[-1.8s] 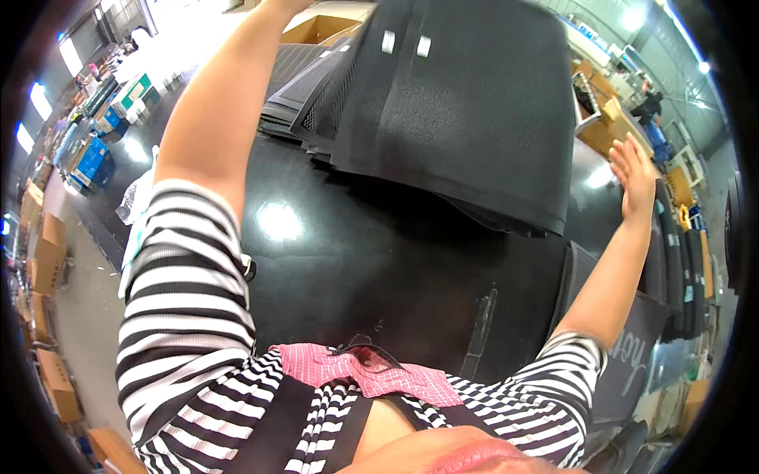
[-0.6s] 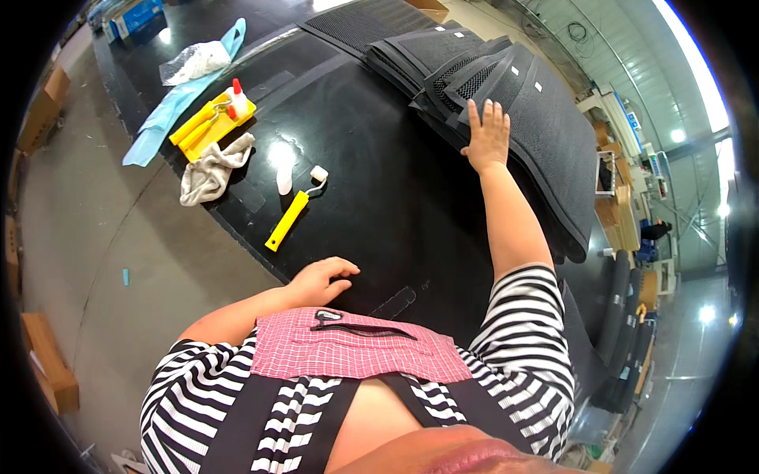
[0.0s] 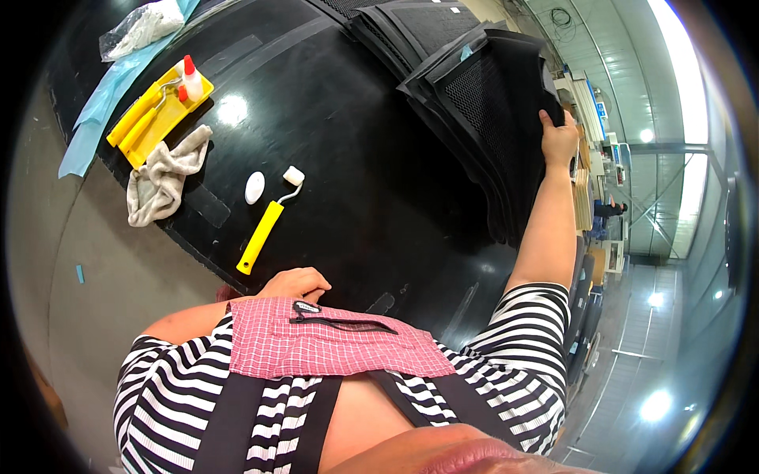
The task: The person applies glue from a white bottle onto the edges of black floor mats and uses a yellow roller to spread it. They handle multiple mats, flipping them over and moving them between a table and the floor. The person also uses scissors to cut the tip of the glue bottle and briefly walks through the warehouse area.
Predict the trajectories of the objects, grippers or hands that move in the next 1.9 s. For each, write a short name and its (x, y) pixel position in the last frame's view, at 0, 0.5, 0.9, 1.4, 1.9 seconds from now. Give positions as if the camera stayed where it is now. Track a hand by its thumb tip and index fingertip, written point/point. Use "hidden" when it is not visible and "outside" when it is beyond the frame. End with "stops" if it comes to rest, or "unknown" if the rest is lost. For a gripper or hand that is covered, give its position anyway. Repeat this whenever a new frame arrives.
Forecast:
folded black mats with white labels: (498, 124) (503, 156) stops
left hand: (322, 294)/(325, 289) (320, 289)/(323, 287) (304, 280)/(309, 279) (341, 301)/(348, 297) (451, 341)/(445, 333)
right hand: (541, 111)/(550, 109) (389, 207)/(398, 179) (361, 322)/(365, 314) (439, 395)/(441, 395) (454, 384)/(450, 377)

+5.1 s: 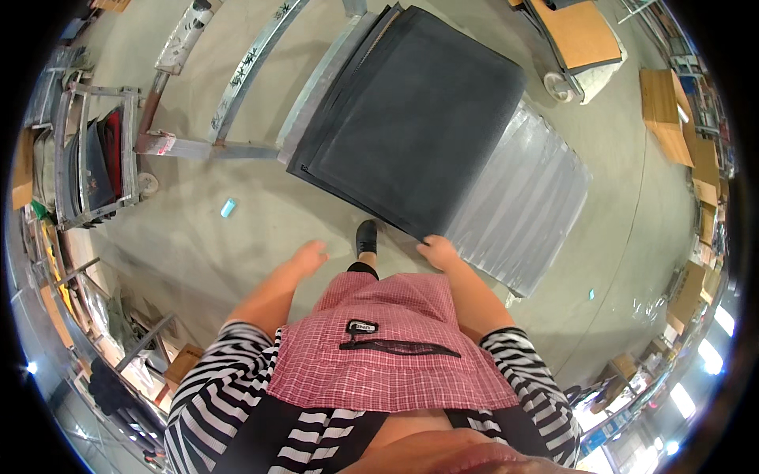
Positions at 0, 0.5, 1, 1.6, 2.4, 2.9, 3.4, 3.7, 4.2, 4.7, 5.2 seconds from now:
stack of black mats with arc and stripe pattern: (409, 124) (406, 139) (405, 136) (398, 138) (408, 132) (406, 136) (410, 143) (411, 143) (443, 144) (604, 253) (618, 415)
left hand: (325, 253)/(321, 242) (325, 135)/(308, 125) (326, 130)/(302, 120) (307, 122)/(297, 131) (352, 102)/(332, 98) (357, 115)/(336, 110) (344, 112)/(317, 103) (331, 110)/(303, 105) (362, 125)/(343, 115) (525, 168)/(519, 147) (648, 292)/(654, 282)
right hand: (418, 246)/(425, 241) (454, 196)/(470, 201) (450, 193)/(460, 197) (465, 203)/(460, 205) (452, 177)/(472, 165) (473, 183)/(483, 178) (481, 177)/(481, 182) (474, 171)/(479, 181) (503, 175)/(507, 177) (592, 292)/(593, 296) (547, 434)/(544, 438)

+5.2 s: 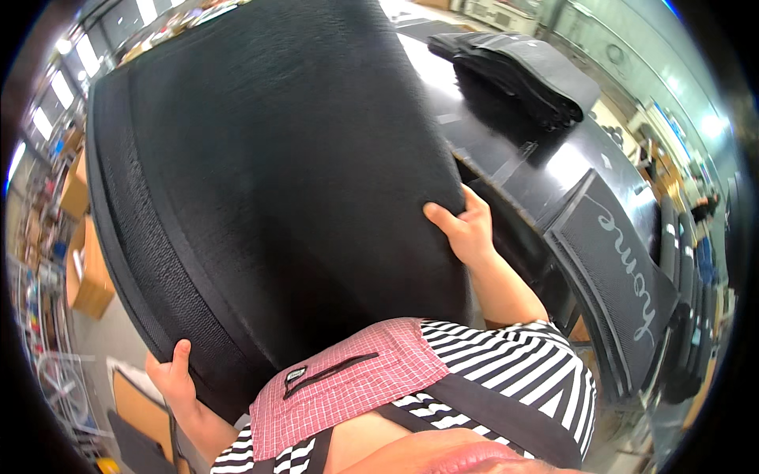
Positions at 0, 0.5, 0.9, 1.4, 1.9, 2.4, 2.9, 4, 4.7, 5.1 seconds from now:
stack of black mats with arc and stripe pattern: (279, 190) (457, 94) (466, 105) (452, 117) (452, 118) (450, 104) (429, 67) stops
white glue bottle: hidden hidden (380, 61) (380, 61) (380, 61) (380, 61) (380, 61) outside (330, 56) (334, 59)
red bottle cap: hidden hidden hidden (351, 48) (351, 48) (351, 48) (351, 48) (351, 48) (351, 48) (335, 35)
left hand: (181, 338)/(166, 323) (328, 110)/(325, 102) (395, 77)/(393, 68) (400, 105)/(403, 95) (401, 115)/(406, 103) (393, 113)/(401, 103) (326, 63)/(329, 62) (318, 74)/(324, 72) (340, 50)/(339, 53) (360, 51)/(359, 51)
right hand: (426, 204)/(429, 182) (553, 210)/(561, 206) (551, 183)/(559, 189) (489, 153)/(506, 143) (455, 134)/(477, 131) (456, 133)/(477, 131) (416, 89)/(425, 82) outside (338, 63)/(343, 64) (338, 68)/(345, 68)

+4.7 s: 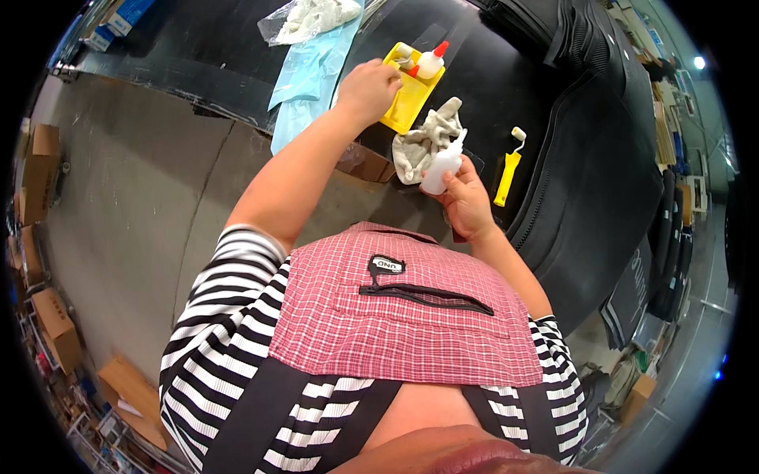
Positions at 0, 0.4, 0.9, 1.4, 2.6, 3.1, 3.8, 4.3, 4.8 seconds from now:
white glue bottle: (442, 169) (456, 182) (449, 173) (414, 184) hidden hidden hidden hidden hidden
white glue bottle: (429, 65) (429, 65) (429, 65) (429, 65) (429, 65) (429, 65) (470, 143) (474, 113) (489, 159)
red bottle cap: (413, 71) (407, 68) (392, 61) (371, 71) (403, 86) (424, 78) stops
red bottle cap: (441, 49) (441, 49) (441, 49) (441, 49) (441, 49) (440, 48) (478, 112) (465, 81) (496, 120)
left hand: (399, 85)/(391, 84) (421, 64)/(411, 59) (376, 39)/(393, 61) (345, 48)/(366, 66) (395, 86)/(390, 82) (433, 58)/(428, 42) (466, 84)/(471, 96) (458, 59)/(465, 71) (478, 85)/(497, 111)
right hand: (448, 168)/(444, 152) (453, 184)/(453, 167) (443, 179)/(445, 154) (413, 190)/(408, 167) (390, 213)/(389, 200) (416, 225)/(414, 209) (448, 147)/(454, 126) (465, 120)/(483, 93) (483, 160)/(473, 131)

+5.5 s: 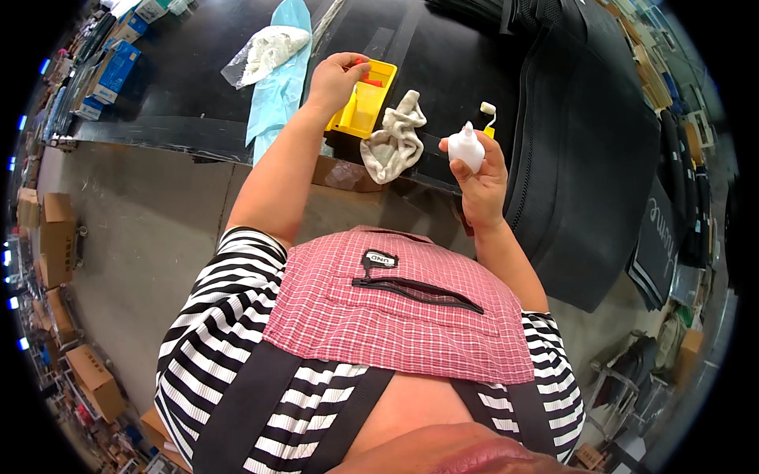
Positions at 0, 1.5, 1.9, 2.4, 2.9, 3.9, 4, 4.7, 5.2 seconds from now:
white glue bottle: (466, 149) (566, 155) (572, 157) (570, 152) (569, 156) (569, 155) (568, 158) (571, 151) (566, 149)
red bottle cap: (359, 62) (378, 79) stops
left hand: (366, 63)/(367, 60) (446, 168)/(452, 161) (453, 150)/(455, 145) stops
right hand: (449, 162)/(461, 134) (562, 152)/(566, 147) (566, 149)/(562, 151) (566, 144)/(561, 146) (563, 150)/(560, 150) (564, 149)/(560, 150) (563, 151)/(559, 152) (567, 146)/(561, 146) (555, 145)/(554, 145)

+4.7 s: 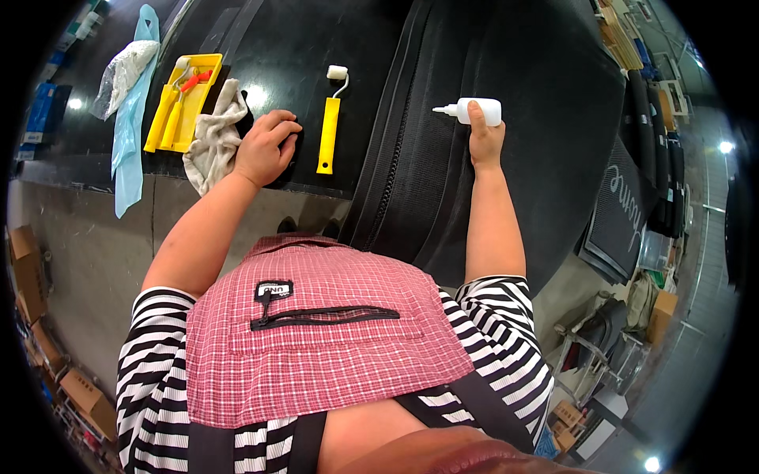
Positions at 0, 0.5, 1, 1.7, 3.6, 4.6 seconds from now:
right hand: (471, 105)/(466, 106) (449, 105)/(453, 105) (457, 104)/(456, 106) (453, 108)/(453, 110) (462, 112)/(463, 113) (455, 119)/(455, 119)

